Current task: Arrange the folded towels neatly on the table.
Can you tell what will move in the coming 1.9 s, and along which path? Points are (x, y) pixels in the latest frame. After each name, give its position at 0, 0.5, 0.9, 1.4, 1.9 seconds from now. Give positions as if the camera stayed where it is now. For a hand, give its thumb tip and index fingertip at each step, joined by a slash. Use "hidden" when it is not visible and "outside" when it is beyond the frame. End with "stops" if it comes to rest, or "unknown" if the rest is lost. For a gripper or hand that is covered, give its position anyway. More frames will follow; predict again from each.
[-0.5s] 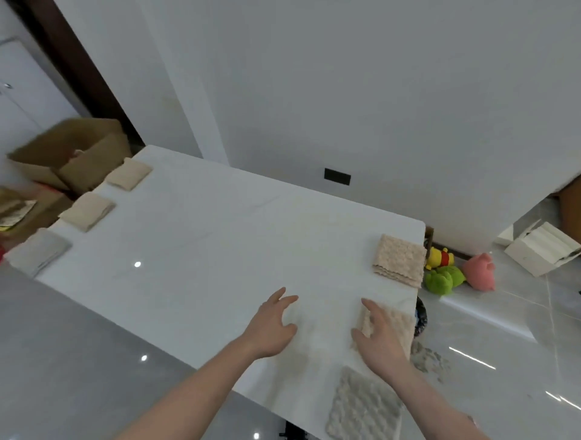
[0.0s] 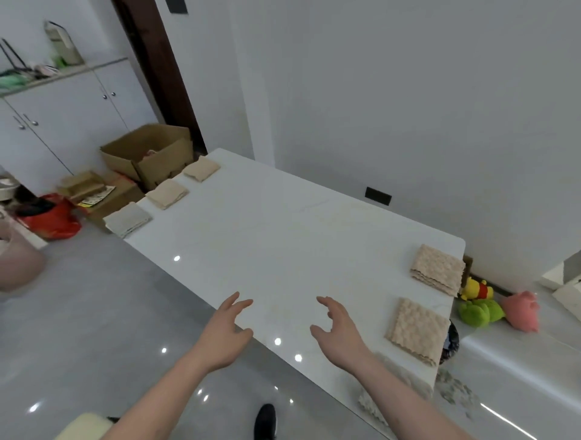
left hand: (246, 328)/(254, 298) (156, 293)/(166, 267) (127, 261)/(136, 242) (118, 237)/(121, 225) (122, 238)/(131, 228)
right hand: (316, 326)/(317, 297) (224, 293)/(229, 269) (184, 263)/(192, 244) (159, 226)/(168, 215) (145, 231)/(160, 223)

